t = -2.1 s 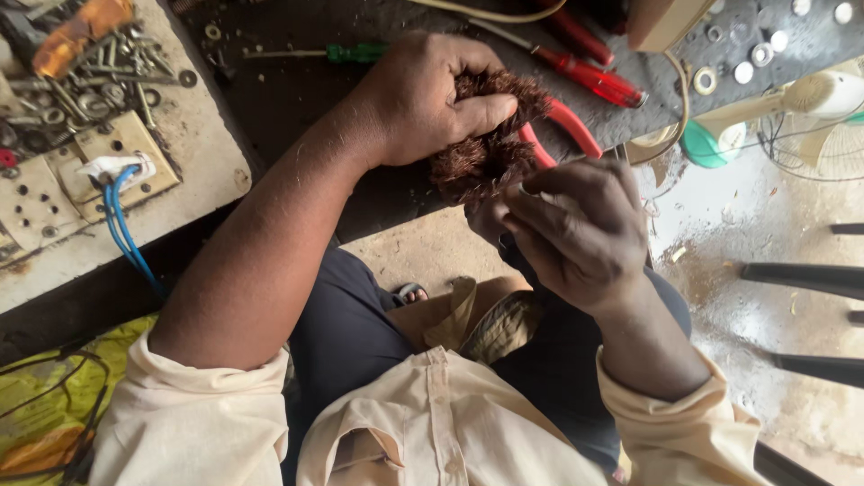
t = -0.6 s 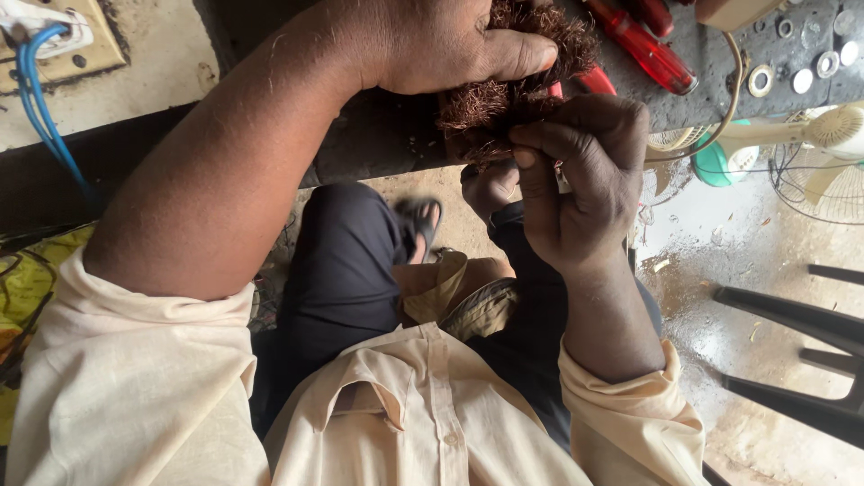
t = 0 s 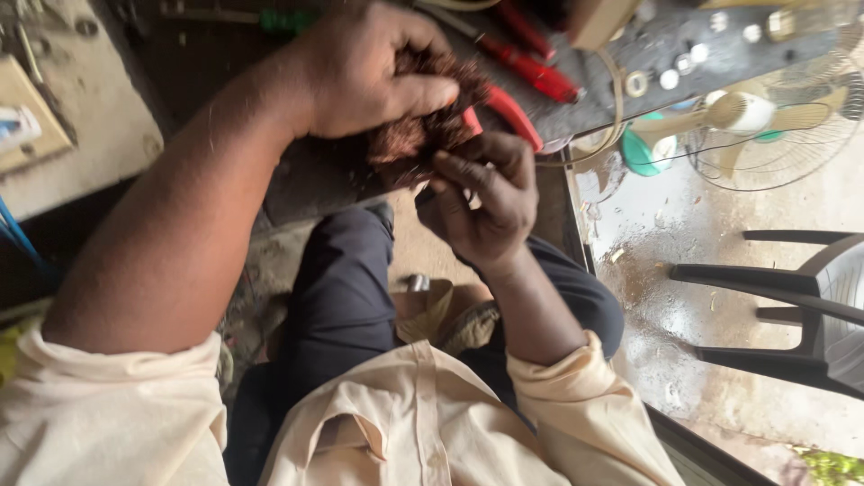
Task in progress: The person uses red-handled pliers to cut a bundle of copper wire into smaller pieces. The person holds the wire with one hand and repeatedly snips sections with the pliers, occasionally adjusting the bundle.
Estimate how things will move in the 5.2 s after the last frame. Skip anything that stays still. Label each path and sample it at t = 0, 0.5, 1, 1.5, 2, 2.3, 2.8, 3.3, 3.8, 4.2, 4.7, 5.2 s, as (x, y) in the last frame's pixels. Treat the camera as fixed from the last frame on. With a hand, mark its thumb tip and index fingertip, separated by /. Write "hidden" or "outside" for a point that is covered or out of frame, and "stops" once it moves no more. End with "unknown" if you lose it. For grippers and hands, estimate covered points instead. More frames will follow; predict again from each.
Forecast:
red-handled cutting pliers: (489, 108) (489, 108) (489, 108) (489, 108) (489, 108) (499, 109) (537, 196) (454, 245) (458, 235) (460, 229) (450, 205) (455, 223)
left hand: (449, 97)/(445, 70) (452, 82)/(451, 58) (458, 80)/(453, 44) (462, 84)/(454, 55) (457, 86)/(452, 53) (457, 85)/(450, 55) (457, 93)/(450, 56) (464, 96)/(455, 59) (462, 92)/(452, 57) (460, 91)/(451, 62) (460, 89)/(445, 53) (459, 88)/(449, 53)
right hand: (436, 176)/(446, 156) (446, 170)/(447, 145) (445, 162)/(450, 142) (446, 175)/(456, 146) (494, 205)/(522, 177) (492, 148)/(531, 93) (529, 223)/(522, 216) (445, 286)/(440, 242) (453, 273)/(443, 228) (450, 266)/(447, 235) (420, 197)/(420, 204) (442, 254)/(436, 222)

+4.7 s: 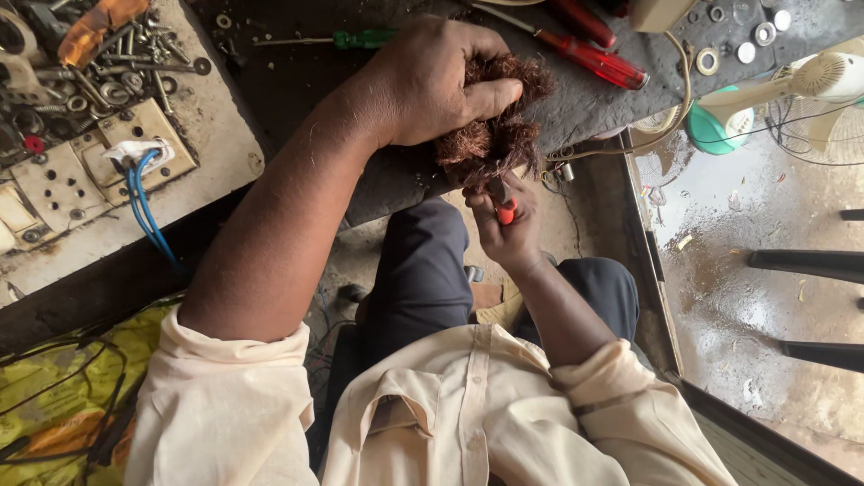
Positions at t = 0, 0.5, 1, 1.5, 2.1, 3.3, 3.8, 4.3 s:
copper wire coil bundle: (489, 127) (492, 118) (488, 120) (488, 120) (485, 121) (481, 124) (487, 100) (474, 99)
red-handled cutting pliers: (502, 203) (510, 221) (520, 226) (516, 221) (509, 211) (550, 223) (509, 157) (507, 155)
left hand: (514, 93)/(498, 60) (513, 93)/(502, 60) (511, 96)/(501, 62) (512, 92)/(499, 62) (508, 91)/(491, 48) (492, 73)/(489, 45) (468, 174)/(474, 156) (478, 175)/(477, 151)
right hand: (473, 195)/(473, 203) (496, 249)/(489, 219) (507, 255)/(500, 234) (502, 246)/(502, 246) (485, 221)/(488, 228) (509, 207)/(514, 191) (489, 173)/(501, 148) (489, 175)/(498, 152)

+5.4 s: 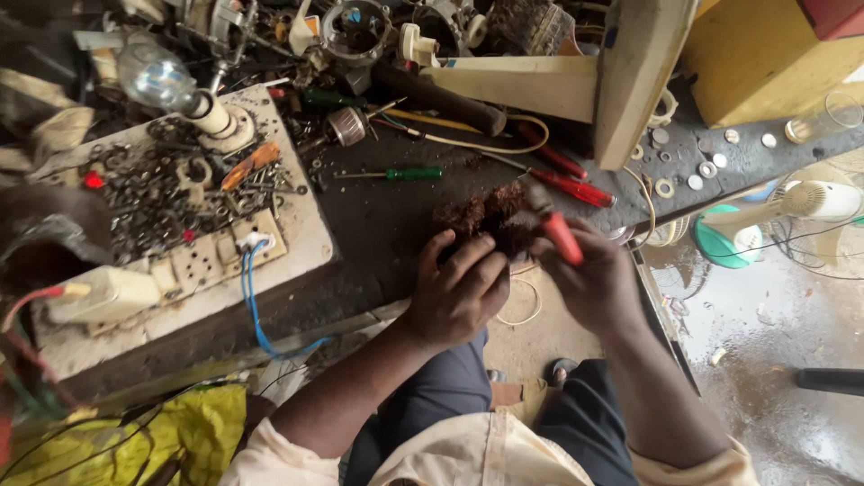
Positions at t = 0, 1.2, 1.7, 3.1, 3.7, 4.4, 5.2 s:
red-handled cutting pliers: (553, 225) (480, 164) (511, 169) (563, 298) (521, 299) (527, 293) (505, 282)
left hand: (508, 282)/(502, 273) (506, 278)/(507, 267) (500, 269)/(516, 254) (490, 259)/(496, 237) (495, 260)/(492, 246) stops
right hand: (532, 244)/(532, 232) (492, 196)/(490, 164) (512, 201)/(522, 177) (537, 315)/(533, 301) (514, 329)/(510, 308) (527, 325)/(526, 313) (486, 297)/(496, 294)

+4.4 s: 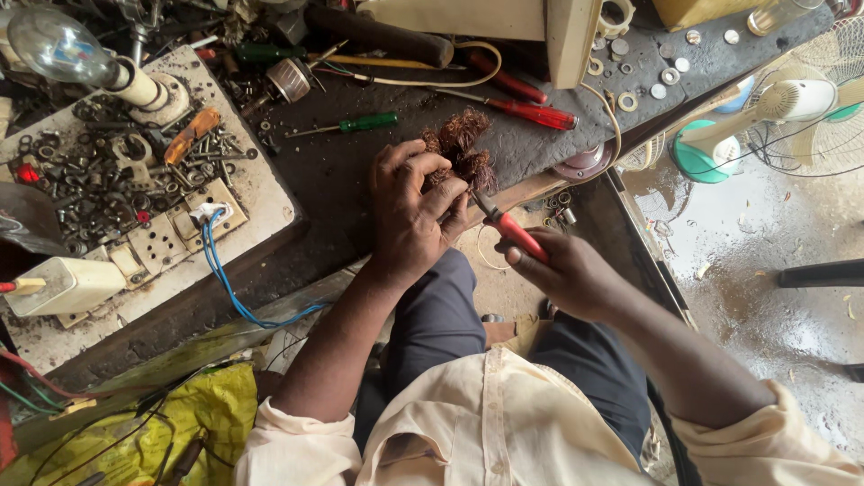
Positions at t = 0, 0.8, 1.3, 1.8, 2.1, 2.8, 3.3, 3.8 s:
copper wire coil bundle: (456, 153) (465, 151) (462, 150) (463, 172) (467, 171) (471, 151) (472, 166) (463, 170)
red-handled cutting pliers: (508, 225) (486, 220) (507, 223) (512, 227) (503, 235) (502, 248) (505, 277) (505, 297)
left hand: (464, 194)/(461, 185) (469, 192)/(466, 182) (466, 193)/(460, 184) (465, 209)/(463, 202) (468, 213)/(463, 205) (466, 198)/(459, 182) (486, 212)/(468, 191) (478, 204)/(459, 199)
right hand: (510, 257)/(509, 246) (468, 237)/(479, 233) (498, 246)/(501, 231) (510, 257)/(539, 253) (494, 257)/(508, 254) (488, 265)/(489, 265) (498, 297)/(501, 289) (498, 316)/(507, 313)

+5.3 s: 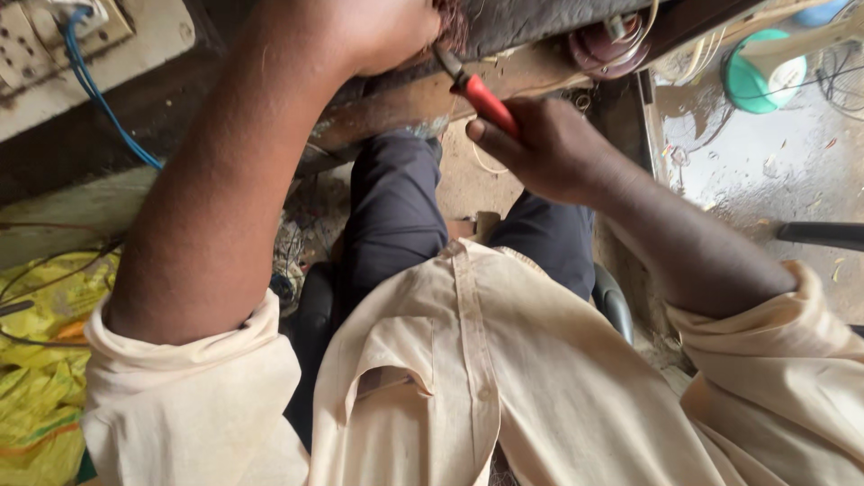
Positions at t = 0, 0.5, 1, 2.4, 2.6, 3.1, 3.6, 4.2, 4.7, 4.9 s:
copper wire coil bundle: hidden hidden outside outside (455, 11) outside outside outside (426, 2) (433, 2)
red-handled cutting pliers: (478, 92) (481, 86) (455, 78) (490, 111) (495, 106) (571, 104) outside stops
right hand: (472, 130)/(502, 144) (470, 123)/(500, 128) (440, 99)/(449, 97) (463, 144)/(476, 139) (460, 123)/(466, 128) (547, 140)/(559, 127) (502, 49)/(517, 2) (496, 67)/outside (477, 84)/(482, 8) (456, 88)/(479, 6)

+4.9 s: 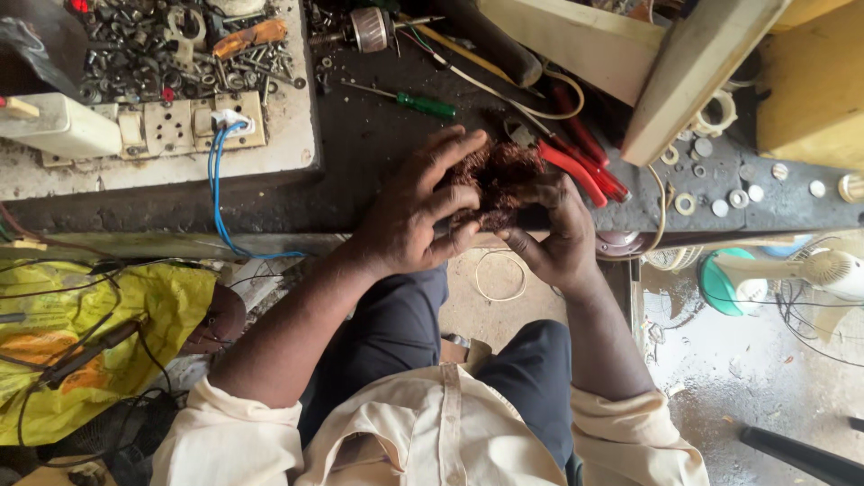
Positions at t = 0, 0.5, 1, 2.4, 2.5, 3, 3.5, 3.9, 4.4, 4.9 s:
copper wire coil bundle: (494, 182) (501, 170) (495, 167) (471, 148) (461, 147) (462, 157) (471, 137) (467, 140) (474, 134) (468, 142)
left hand: (475, 225)/(469, 203) (495, 219)/(477, 187) (497, 205)/(476, 192) (485, 212)/(490, 199) (484, 210)/(491, 199) (489, 216)/(488, 198) (493, 201)/(490, 183) (497, 207)/(493, 188) (487, 210)/(492, 187) (468, 208)/(483, 184)
right hand: (494, 231)/(521, 191) (498, 215)/(517, 175) (505, 210)/(514, 177) (494, 158)/(487, 106) (480, 147)/(469, 100) (479, 144)/(479, 116) (488, 126)/(477, 80) (480, 114)/(485, 89) (494, 133)/(489, 71) (483, 132)/(508, 74)

